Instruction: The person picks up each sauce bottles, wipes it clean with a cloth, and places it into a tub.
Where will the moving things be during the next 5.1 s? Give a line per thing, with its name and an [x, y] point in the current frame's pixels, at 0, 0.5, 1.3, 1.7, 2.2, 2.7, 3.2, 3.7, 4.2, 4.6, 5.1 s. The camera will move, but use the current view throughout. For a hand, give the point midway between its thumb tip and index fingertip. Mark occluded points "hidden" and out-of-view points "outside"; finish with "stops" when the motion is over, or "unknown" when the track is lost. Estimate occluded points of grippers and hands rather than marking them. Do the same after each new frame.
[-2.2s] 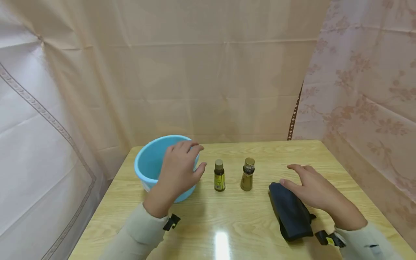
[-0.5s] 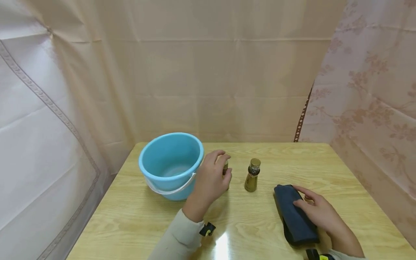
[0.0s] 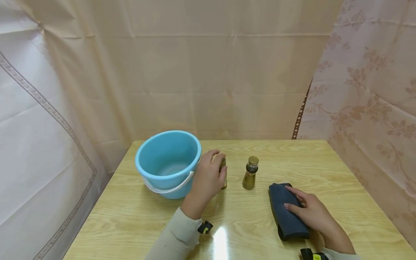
small dark sauce bottle with yellow-green label: [225, 176] [224, 176] [226, 182] [228, 186] [231, 194] [234, 201] stops
folded dark blue cloth: [287, 211] [285, 211] [283, 208] [286, 208] [286, 208] [274, 205] [266, 201] [259, 201] [254, 204] [254, 206] [255, 210]
left hand: [227, 161] [227, 162] [229, 166] [233, 171] [236, 179] [240, 189] stops
right hand: [284, 195] [282, 195] [282, 190] [286, 189] [285, 188] [278, 185] [269, 179] [263, 180] [255, 184] [253, 186] [251, 188]

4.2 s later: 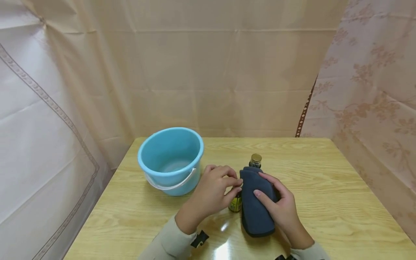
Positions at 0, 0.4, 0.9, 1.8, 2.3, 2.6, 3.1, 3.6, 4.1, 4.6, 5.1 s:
folded dark blue cloth: [257, 202] [257, 205] [257, 208] [258, 213] [257, 216] [257, 216] [258, 211] [257, 206] [256, 206] [256, 209] [257, 214]
right hand: [258, 182] [256, 184] [254, 186] [251, 192] [251, 193] [251, 193] [254, 188] [260, 185] [257, 186] [254, 187] [252, 191]

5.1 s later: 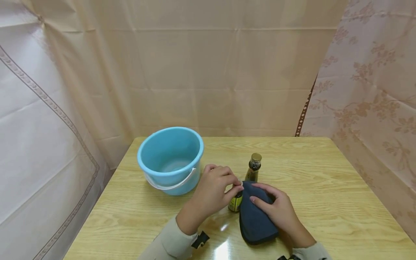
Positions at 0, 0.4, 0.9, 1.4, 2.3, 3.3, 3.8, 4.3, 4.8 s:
right hand: [252, 190] [250, 193] [251, 191] [258, 185] [251, 191] [252, 189] [258, 183] [255, 185] [252, 187]

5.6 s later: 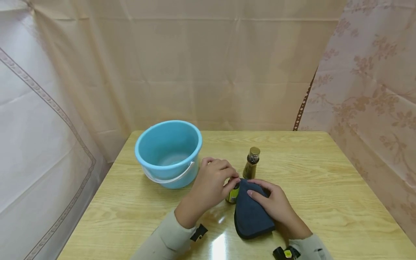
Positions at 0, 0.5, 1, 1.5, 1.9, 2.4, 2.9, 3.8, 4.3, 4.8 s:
folded dark blue cloth: [252, 209] [253, 204] [250, 201] [251, 203] [252, 209] [252, 210] [252, 203] [251, 203] [251, 209] [253, 208]
right hand: [248, 186] [254, 180] [255, 178] [251, 181] [248, 186] [248, 186] [253, 178] [252, 181] [248, 186] [250, 183]

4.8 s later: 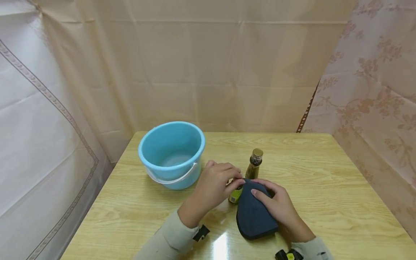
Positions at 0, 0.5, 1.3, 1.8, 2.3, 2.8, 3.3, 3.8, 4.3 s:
folded dark blue cloth: [255, 209] [254, 205] [252, 202] [253, 205] [253, 210] [253, 211] [255, 204] stops

